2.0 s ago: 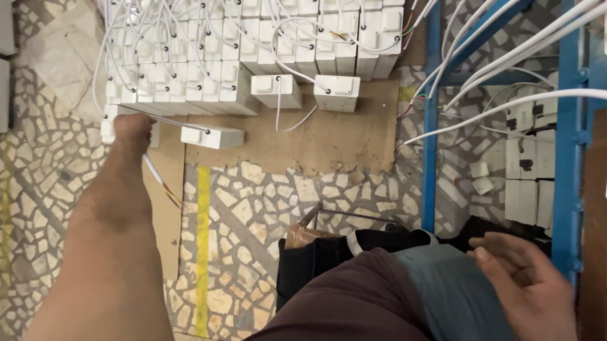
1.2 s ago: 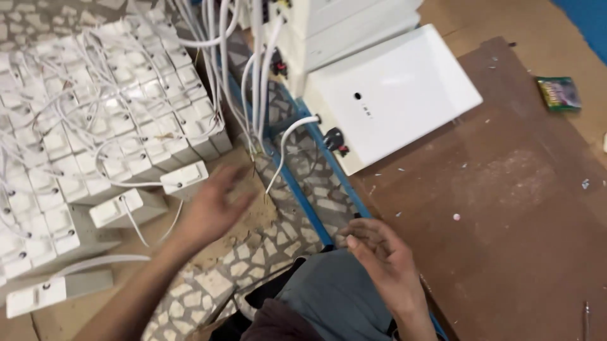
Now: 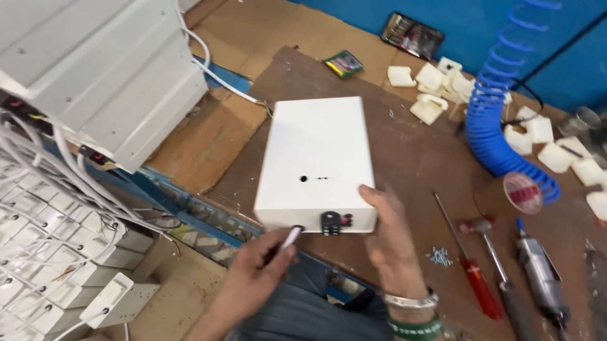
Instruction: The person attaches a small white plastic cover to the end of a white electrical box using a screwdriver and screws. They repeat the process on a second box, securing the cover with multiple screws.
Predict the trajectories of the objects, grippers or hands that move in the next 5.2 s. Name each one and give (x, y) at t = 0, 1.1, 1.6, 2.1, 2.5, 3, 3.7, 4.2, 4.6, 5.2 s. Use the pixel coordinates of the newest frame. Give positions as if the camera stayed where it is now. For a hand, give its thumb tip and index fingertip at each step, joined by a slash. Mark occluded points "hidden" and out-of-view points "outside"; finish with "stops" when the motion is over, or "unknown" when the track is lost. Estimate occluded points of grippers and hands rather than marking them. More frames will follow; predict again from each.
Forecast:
white electrical box with cable: (318, 163) (382, 170) (394, 162) stops
small white plastic cover: (428, 110) (428, 110) (423, 116) (438, 290) (414, 281) (413, 284) (411, 283) (413, 281) (416, 280) (418, 281)
left hand: (291, 250)/(297, 236) (387, 291)/(386, 275) (319, 334)/(323, 326) (430, 327)/(431, 304) (399, 294)/(405, 293) (399, 296)/(404, 295) (398, 295)/(402, 293) (401, 294)/(405, 291) (404, 295)/(407, 294) (400, 290)/(407, 290)
right hand: (366, 187)/(359, 174) (432, 172)/(427, 163) (415, 133)/(418, 127) (451, 329)/(442, 316) (458, 272)/(464, 265) (448, 265)/(449, 260) (444, 263)/(447, 256) (441, 286)/(441, 281) (436, 285)/(437, 284) (438, 267)/(446, 265)

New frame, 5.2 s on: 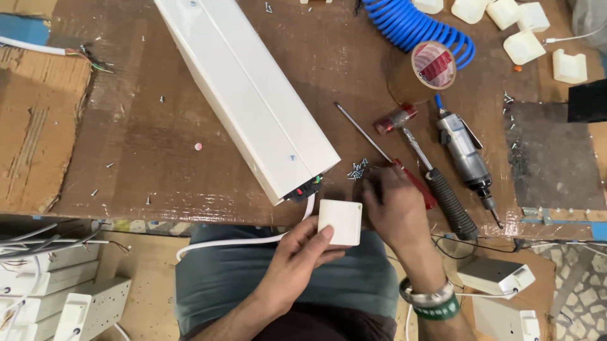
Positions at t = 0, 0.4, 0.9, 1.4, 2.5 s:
small white plastic cover: (340, 223) (344, 212) (343, 211) (339, 241) (322, 214)
red-handled screwdriver: (387, 158) (387, 158) (387, 158) (387, 158) (422, 272)
left hand: (328, 232)/(339, 224) (333, 227)/(347, 222) (328, 225)/(344, 222) (315, 229)/(345, 237) (316, 224)/(319, 210)
right hand: (368, 184)/(376, 178) (364, 239)/(362, 233) (351, 242)/(353, 234) (359, 231)/(358, 209) (449, 301)/(447, 284)

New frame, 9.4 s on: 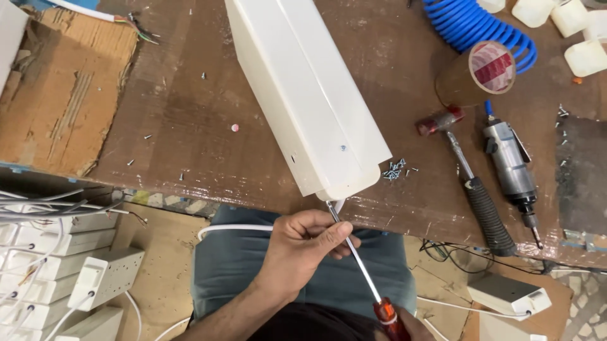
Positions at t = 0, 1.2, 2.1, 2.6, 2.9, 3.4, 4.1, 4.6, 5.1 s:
white electrical box with cable: (302, 90) (302, 90) (302, 90) (302, 90) (302, 90) (302, 90) (302, 90) (302, 90) (308, 67)
red-handled screwdriver: (370, 282) (376, 266) (375, 262) (374, 264) (376, 265) (429, 255) (432, 251) (424, 251) (438, 238)
left hand: (344, 228)/(350, 232) (352, 197)/(361, 207) (348, 198)/(352, 206) (348, 198)/(353, 207) (350, 202)/(362, 205) (403, 184)/(417, 189) (400, 184)/(417, 187) (423, 233)/(420, 227) outside
right hand: (379, 327)/(384, 305) (400, 294)/(373, 308) (384, 301)/(391, 284) (383, 302)/(376, 290) (387, 306)/(393, 289) (437, 297)/(451, 284) (460, 296)/(444, 290) (450, 296)/(439, 286) (468, 275)/(463, 273)

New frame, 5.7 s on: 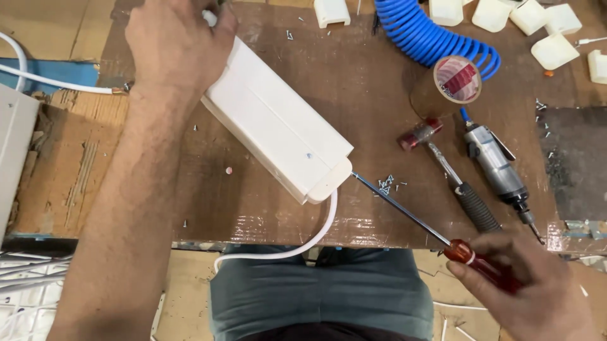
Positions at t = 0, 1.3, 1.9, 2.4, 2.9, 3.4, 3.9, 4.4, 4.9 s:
red-handled screwdriver: (437, 236) (427, 239) (422, 240) (423, 244) (424, 246) (427, 245) (423, 243) (422, 243) (428, 239)
right hand: (461, 267)/(472, 244) (444, 267)/(453, 251) (444, 273)/(449, 250) (450, 260)/(435, 265) (458, 255)/(437, 274) (444, 271)/(438, 266) (450, 262)/(441, 252) (439, 265)/(445, 256) (447, 269)/(459, 252)

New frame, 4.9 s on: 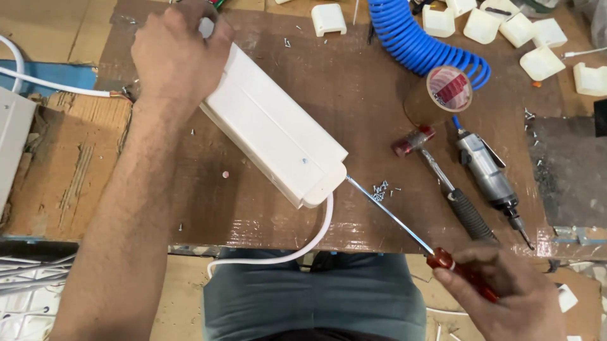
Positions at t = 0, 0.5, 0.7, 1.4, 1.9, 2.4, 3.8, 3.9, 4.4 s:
red-handled screwdriver: (425, 246) (425, 247) (422, 251) (418, 248) (401, 275) (377, 273) (376, 270) stops
left hand: (222, 27)/(212, 19) (222, 23)/(209, 18) (221, 25)/(208, 18) (219, 25)/(206, 22) (224, 23)/(201, 23) (226, 23)/(199, 27) stops
right hand: (444, 276)/(456, 259) (440, 282)/(456, 256) (442, 284)/(447, 263) (434, 270)/(433, 249) (419, 301)/(421, 279) (391, 300)/(395, 278) (387, 290)/(395, 276) (396, 285)/(393, 282) (397, 276)/(390, 273)

